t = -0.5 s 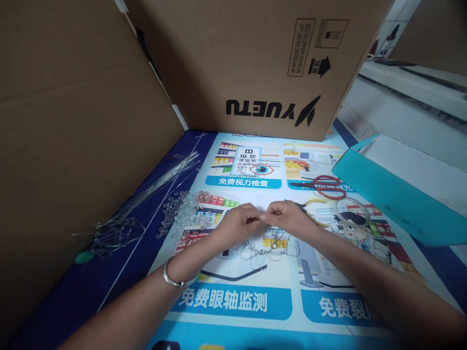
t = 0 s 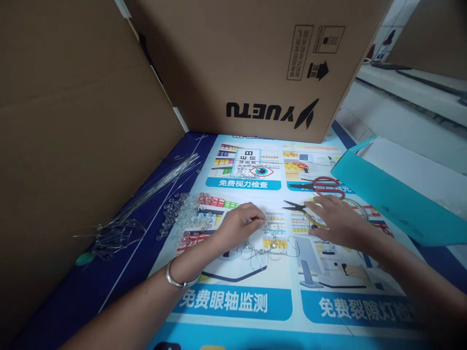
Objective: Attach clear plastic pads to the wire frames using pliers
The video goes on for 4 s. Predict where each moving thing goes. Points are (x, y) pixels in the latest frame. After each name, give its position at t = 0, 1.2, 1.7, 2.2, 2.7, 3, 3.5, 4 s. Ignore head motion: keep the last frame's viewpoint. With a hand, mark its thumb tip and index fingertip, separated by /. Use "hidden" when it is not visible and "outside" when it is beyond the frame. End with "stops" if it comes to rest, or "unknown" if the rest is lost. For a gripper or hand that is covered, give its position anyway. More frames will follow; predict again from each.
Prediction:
yellow-handled pliers: (305, 210) (288, 225) stops
left hand: (262, 220)/(266, 224) (262, 220)/(265, 221) (261, 219)/(264, 222) (256, 221)/(262, 221) (257, 228)/(256, 232) (254, 226)/(254, 230) (251, 224)/(257, 223) (253, 224)/(257, 223)
right hand: (311, 227)/(306, 203) (290, 234)/(291, 225) (289, 232)/(290, 226) (287, 233)/(290, 227) stops

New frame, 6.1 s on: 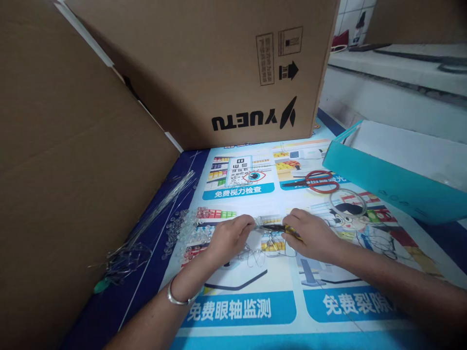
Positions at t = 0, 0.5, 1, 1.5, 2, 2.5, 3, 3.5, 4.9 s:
left hand: (251, 226)/(254, 225) (245, 231)/(255, 230) (248, 233)/(254, 233) (249, 235)/(255, 234) (251, 236)/(258, 235) (251, 237)/(260, 235) (248, 235)/(255, 234) (250, 235)/(258, 233) (252, 241)/(257, 239)
right hand: (287, 235)/(287, 228) (288, 235)/(287, 228) (286, 233)/(286, 228) (287, 232)/(289, 228) (288, 225)/(289, 225) (287, 226)/(289, 226) (287, 225)/(290, 225) (287, 225)/(289, 226) (291, 230)/(288, 222)

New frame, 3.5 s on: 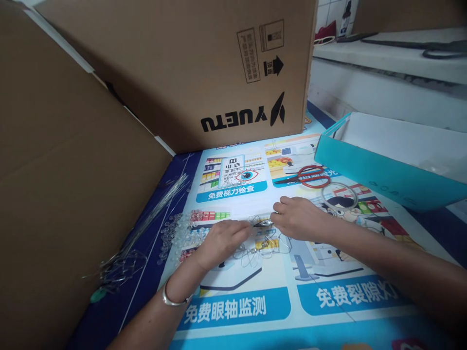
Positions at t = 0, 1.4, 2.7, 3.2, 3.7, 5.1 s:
yellow-handled pliers: (270, 223) (278, 222) (283, 212) stops
wire frame with clear pads: (256, 245) (257, 245) (257, 252) (260, 254) (263, 258) (263, 260)
left hand: (243, 234)/(252, 231) (245, 241)/(250, 237) (250, 231)/(253, 231) (250, 235)/(255, 235) (254, 236)/(259, 235) (258, 233)/(260, 235)
right hand: (279, 221)/(282, 223) (284, 226)/(280, 219) (270, 259)/(266, 251) (276, 251)/(273, 250) (280, 255)/(271, 252) (279, 255)/(272, 255)

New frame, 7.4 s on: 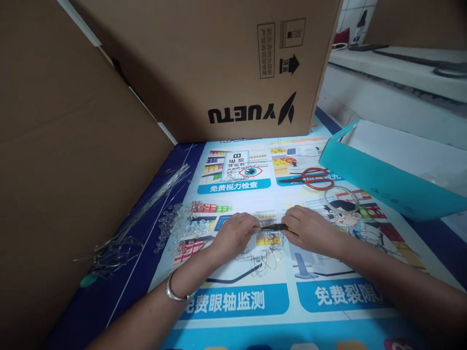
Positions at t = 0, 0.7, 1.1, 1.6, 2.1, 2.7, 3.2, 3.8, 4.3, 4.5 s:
yellow-handled pliers: (282, 227) (282, 228) (282, 229) (282, 230) (285, 230) (281, 233) (281, 232) (282, 208) (283, 213) (283, 213)
wire frame with clear pads: (264, 250) (263, 252) (263, 253) (262, 254) (263, 254) (264, 255) (265, 254) (255, 237) stops
left hand: (257, 228)/(259, 229) (258, 231)/(260, 233) (258, 233)/(259, 234) (259, 233)/(258, 235) (257, 231)/(257, 233) (259, 231)/(257, 232) (258, 230)/(257, 232) (247, 218)/(246, 219) stops
right hand: (284, 231)/(286, 227) (284, 232)/(285, 229) (284, 233)/(283, 231) (284, 233)/(284, 231) (287, 233)/(287, 231) (285, 238)/(286, 236) (285, 236)/(286, 238) (281, 212)/(280, 206) (296, 227)/(296, 233) (295, 233)/(298, 238)

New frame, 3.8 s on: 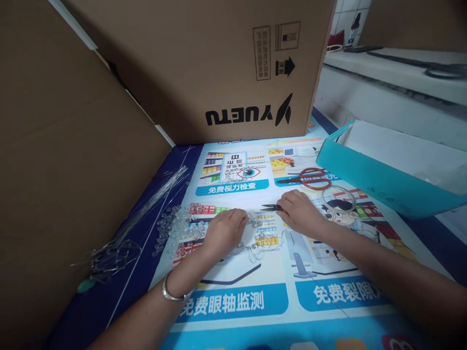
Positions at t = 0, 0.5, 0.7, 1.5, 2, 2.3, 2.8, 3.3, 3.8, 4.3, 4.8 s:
left hand: (245, 219)/(245, 220) (243, 220)/(242, 220) (243, 220)/(242, 221) (246, 223)/(245, 222) (247, 223)/(246, 222) (247, 223)/(247, 222) (247, 222)/(249, 223) (240, 229)/(248, 226) stops
right hand: (279, 212)/(278, 207) (294, 227)/(294, 233) (293, 233)/(296, 238) (286, 234)/(286, 237) (305, 250)/(306, 254) (300, 261)/(302, 262) (294, 240)/(289, 240) (257, 217)/(253, 219) (253, 218)/(255, 216) (248, 219)/(254, 216) (253, 219)/(255, 220)

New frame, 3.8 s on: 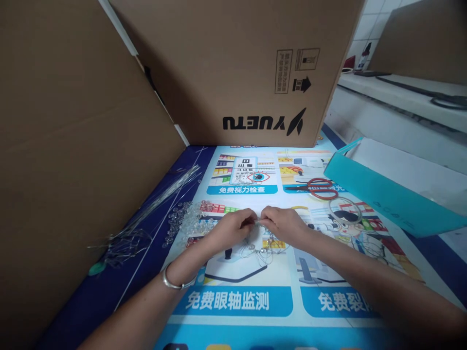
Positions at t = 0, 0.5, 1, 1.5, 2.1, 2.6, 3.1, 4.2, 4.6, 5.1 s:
right hand: (262, 220)/(264, 219) (258, 221)/(263, 219) (262, 221)/(263, 223) (263, 222)/(259, 223) (266, 226)/(268, 231) (263, 227)/(265, 231) (263, 226)/(266, 229) (268, 229)/(269, 232) (266, 231)/(268, 233) (264, 220)/(261, 220)

